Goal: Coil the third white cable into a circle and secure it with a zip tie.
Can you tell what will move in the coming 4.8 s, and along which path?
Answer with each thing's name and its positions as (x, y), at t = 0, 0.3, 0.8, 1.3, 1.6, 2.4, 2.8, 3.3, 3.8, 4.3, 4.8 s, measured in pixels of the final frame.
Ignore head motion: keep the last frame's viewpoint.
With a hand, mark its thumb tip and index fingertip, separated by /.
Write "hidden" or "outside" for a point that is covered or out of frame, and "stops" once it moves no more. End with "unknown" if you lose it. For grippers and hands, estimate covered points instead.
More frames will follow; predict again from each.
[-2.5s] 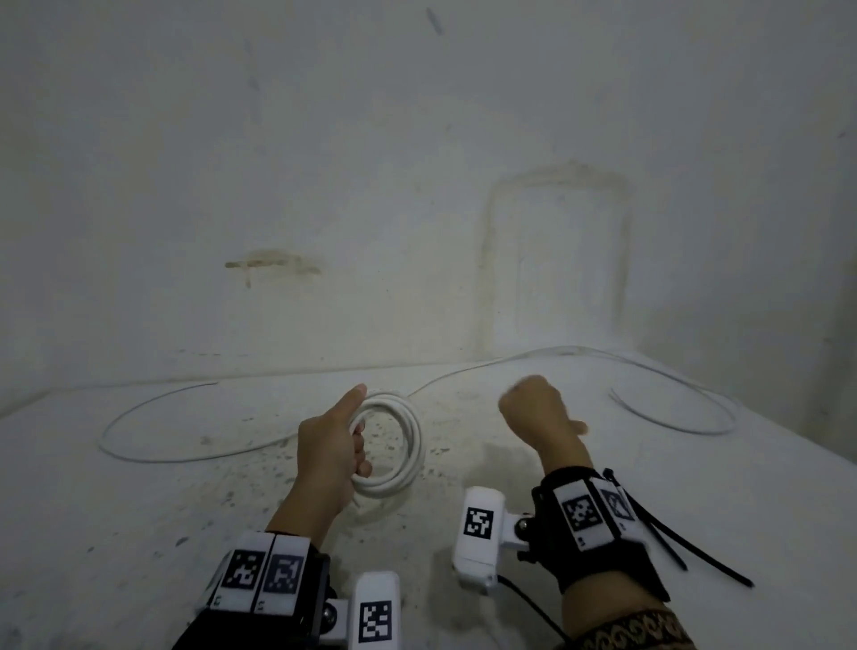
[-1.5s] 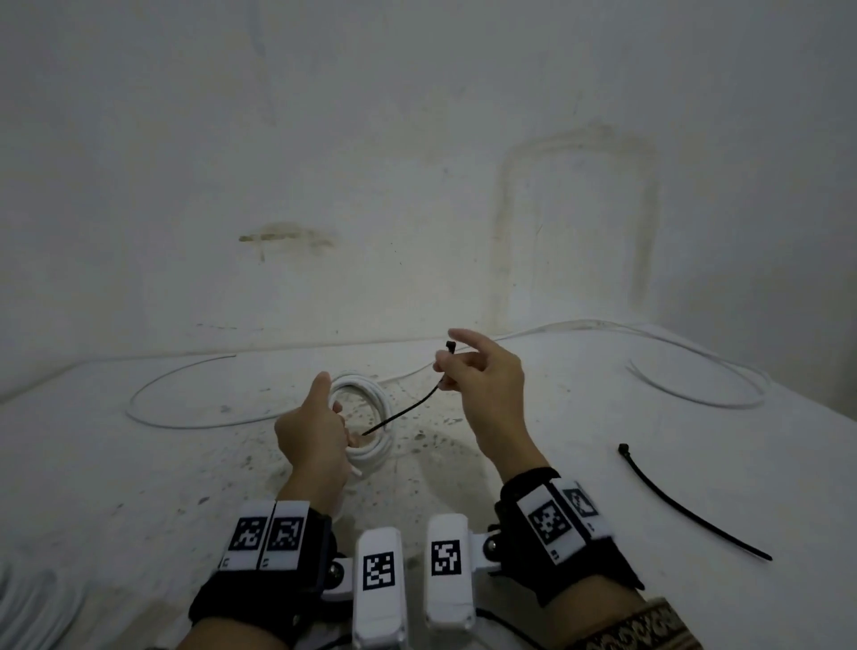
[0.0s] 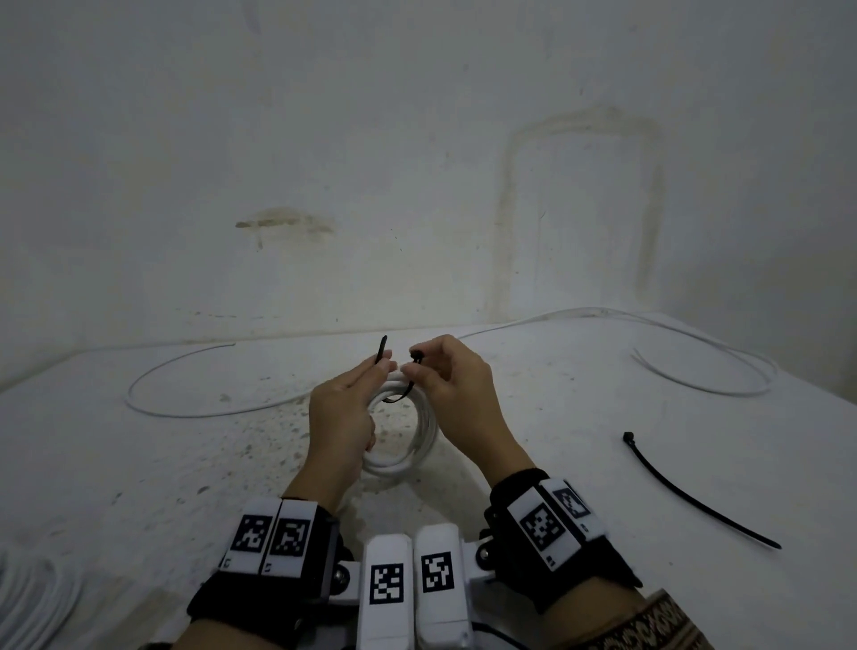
coiled white cable: (399, 429) (396, 422) (390, 424) (388, 423) (387, 425) (395, 419) (393, 420) (407, 424) (405, 428) (409, 431) (420, 426)
black zip tie: (403, 391) (402, 391) (408, 390) (409, 389) (408, 389) (414, 399) (415, 400) (421, 400) (424, 387) (413, 395) (442, 369)
left hand: (384, 363)/(388, 347) (381, 354)/(373, 327) (380, 370)/(379, 340) (384, 371)/(379, 339) (384, 369)/(383, 342) (393, 372)/(397, 348) (398, 373)/(404, 361) (403, 371)/(416, 365) (392, 371)/(395, 356) (423, 386)/(426, 369) (431, 391)/(434, 394)
right hand: (408, 363)/(411, 355) (410, 358)/(413, 347) (410, 362)/(403, 352) (411, 358)/(406, 351) (409, 357)/(406, 352) (408, 370)/(404, 370) (404, 370)/(404, 371) (408, 369)/(410, 374) (422, 362)/(426, 374) (411, 361)/(421, 375) (451, 332)/(458, 342)

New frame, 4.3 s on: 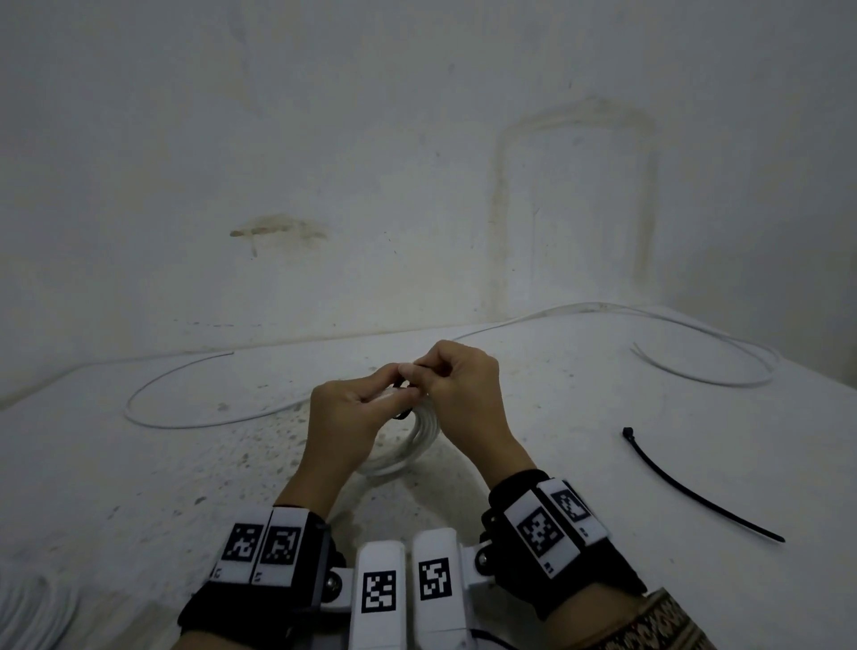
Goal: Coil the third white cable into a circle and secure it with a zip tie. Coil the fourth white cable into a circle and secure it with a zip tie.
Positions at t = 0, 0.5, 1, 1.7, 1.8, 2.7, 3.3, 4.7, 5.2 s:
coiled white cable: (403, 436) (414, 430) (403, 424) (290, 384) (202, 394) outside hidden hidden hidden
black zip tie: (402, 399) (431, 371) (411, 355) (272, 309) (189, 313) hidden hidden hidden hidden
long white cable: (489, 327) (489, 327) (489, 327) (489, 327) (489, 327) (489, 327) (417, 342) (590, 318) (592, 302)
left hand: (416, 389)/(418, 372) (425, 394)/(427, 397) (402, 383)/(403, 377) (248, 329)/(263, 328) (157, 333)/(174, 330) outside (193, 413)/(140, 435) (387, 303)/(397, 302) (383, 354)/(397, 372)
right hand: (404, 364)/(414, 378) (442, 333)/(449, 344) (437, 316)/(439, 334) (328, 351)/(316, 347) (259, 366)/(245, 351) outside/(65, 495) (272, 421)/(269, 399) (412, 315)/(398, 339) (426, 308)/(407, 328)

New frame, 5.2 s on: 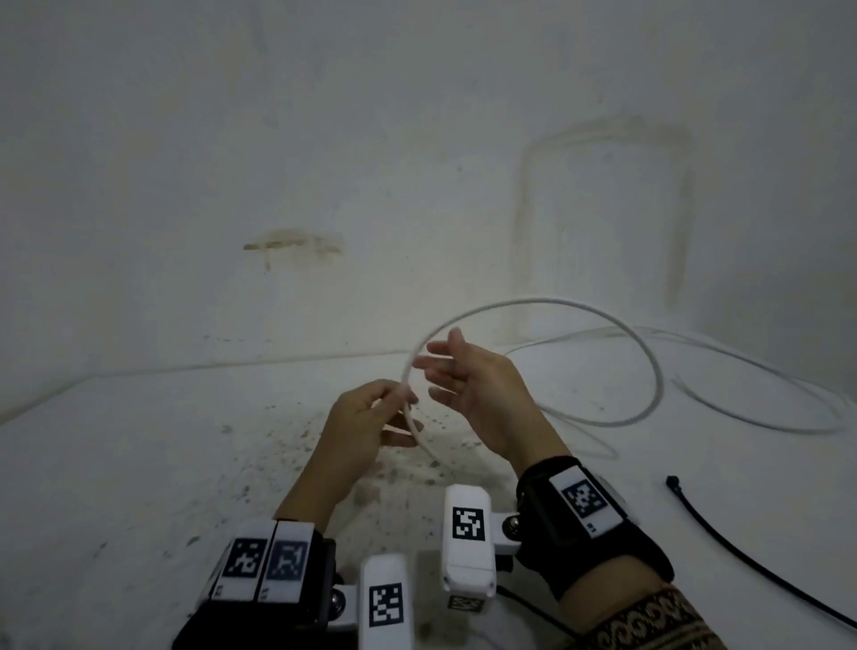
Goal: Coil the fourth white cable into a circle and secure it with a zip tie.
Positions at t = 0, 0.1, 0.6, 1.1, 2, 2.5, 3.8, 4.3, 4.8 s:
long white cable: (629, 332) (582, 342) (535, 348) (407, 356) (388, 390) (363, 393) (353, 416) (387, 484) (414, 490)
left hand: (397, 384)/(412, 404) (364, 375)/(382, 391) (348, 405)/(362, 386) (348, 376)/(361, 410) (355, 446)/(377, 400) (328, 368)/(356, 393) (316, 380)/(295, 420) (376, 425)/(348, 446) (359, 430)/(388, 394)
right hand: (446, 335)/(424, 355) (410, 373)/(406, 395) (400, 453)/(365, 425) (461, 367)/(442, 364) (428, 369)/(425, 387) (361, 417)/(384, 407) (398, 390)/(384, 396) (380, 432)/(390, 437) (388, 446)/(403, 454)

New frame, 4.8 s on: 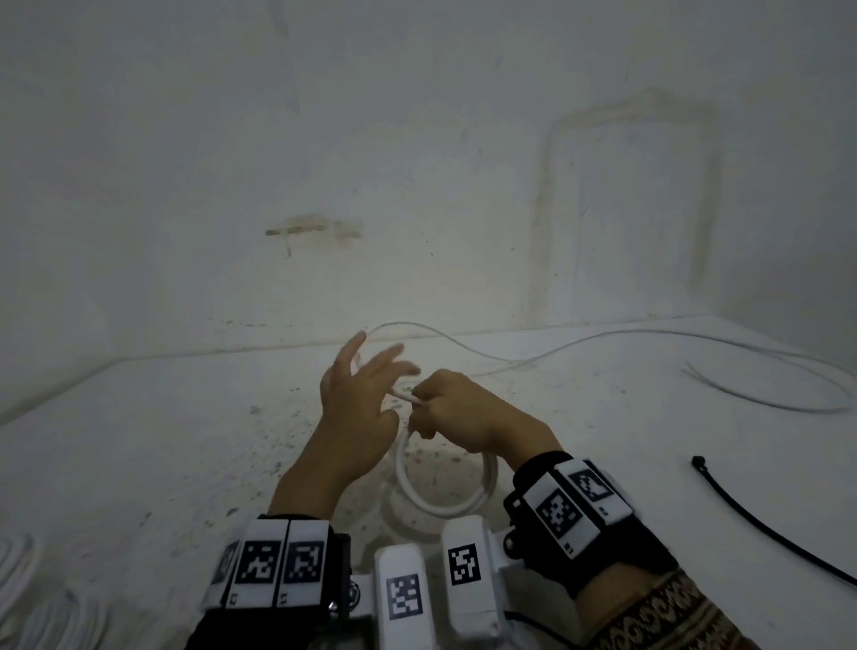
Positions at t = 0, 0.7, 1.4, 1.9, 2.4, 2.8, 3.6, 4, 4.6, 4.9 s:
long white cable: (445, 462) (437, 395) (361, 370) (388, 405) (418, 428) (446, 466) (427, 387) (385, 377) (350, 382) (382, 392)
left hand: (388, 406)/(415, 372) (394, 385)/(436, 397) (311, 359)/(321, 389) (357, 362)/(356, 383) (399, 367)/(404, 404) (394, 399)/(427, 348) (386, 351)/(421, 376) (338, 347)/(344, 380) (308, 347)/(309, 394) (353, 349)/(333, 389)
right hand: (417, 421)/(432, 428) (466, 350)/(478, 372) (399, 419)/(408, 446) (434, 372)/(424, 375) (422, 396)/(441, 392) (424, 432)/(429, 435) (457, 347)/(458, 371) (435, 338)/(417, 373) (424, 390)/(420, 382) (430, 368)/(436, 337)

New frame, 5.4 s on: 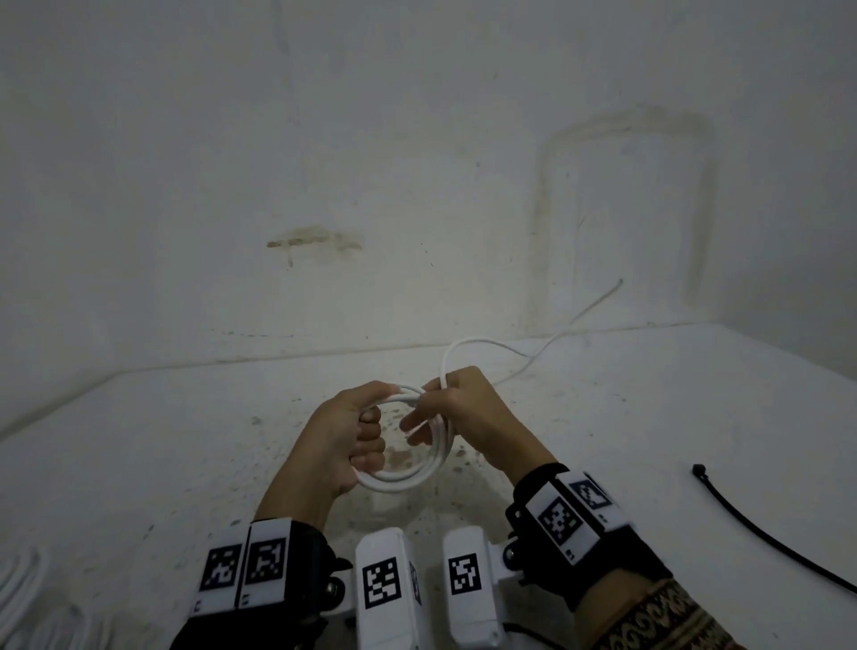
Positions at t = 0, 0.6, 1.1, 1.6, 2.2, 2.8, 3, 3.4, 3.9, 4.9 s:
long white cable: (402, 440) (436, 470) (433, 400) (390, 397) (354, 395) (410, 435) (425, 440) (433, 456) (421, 409) (367, 395)
left hand: (396, 390)/(361, 415) (399, 402)/(414, 398) (394, 377)/(423, 401) (358, 400)/(346, 393) (318, 401)/(325, 390) (384, 427)/(390, 421) (407, 413)/(412, 407) (385, 389)/(402, 427) (404, 400)/(414, 404) (349, 405)/(331, 405)
right hand: (416, 409)/(409, 417) (413, 431)/(428, 432) (443, 366)/(462, 385) (426, 347)/(413, 391) (403, 410)/(413, 383) (419, 420)/(435, 414) (434, 420)/(435, 423) (423, 414)/(423, 429) (455, 371)/(451, 388) (425, 373)/(413, 393)

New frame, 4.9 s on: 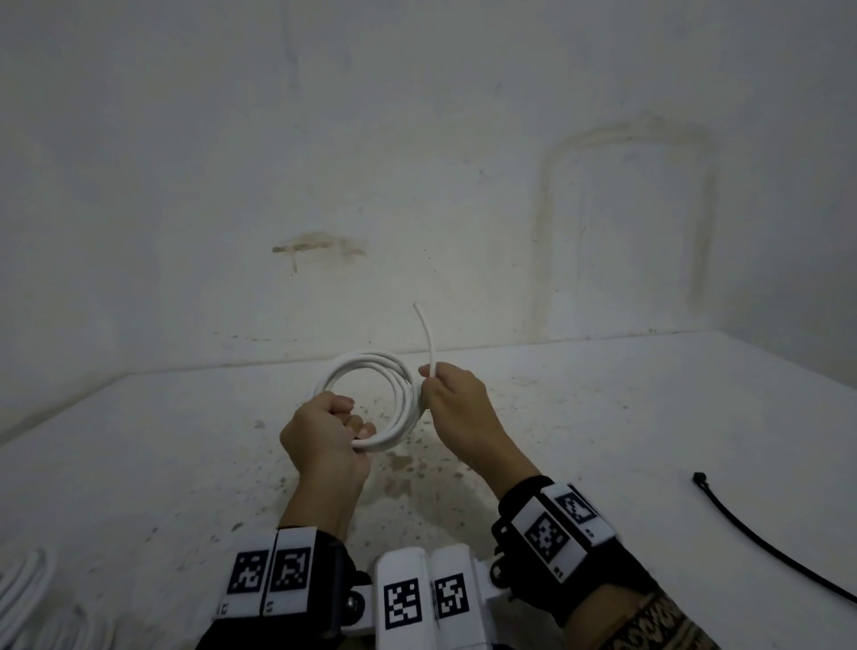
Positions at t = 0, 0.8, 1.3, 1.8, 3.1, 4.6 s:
long white cable: (370, 401) (424, 432) (415, 434) (412, 432) (394, 441) (429, 451)
black zip tie: (770, 548) (770, 548) (770, 548) (770, 548) (497, 368) (405, 401)
left hand: (352, 410)/(335, 410) (418, 405)/(382, 323) (405, 405)/(410, 415) (407, 391)/(397, 415) (374, 387)/(374, 423) (415, 388)/(405, 365)
right hand: (428, 379)/(415, 399) (441, 398)/(421, 400) (409, 391)/(415, 396) (411, 380)/(434, 399) (503, 357)/(473, 334) (431, 413)/(429, 400)

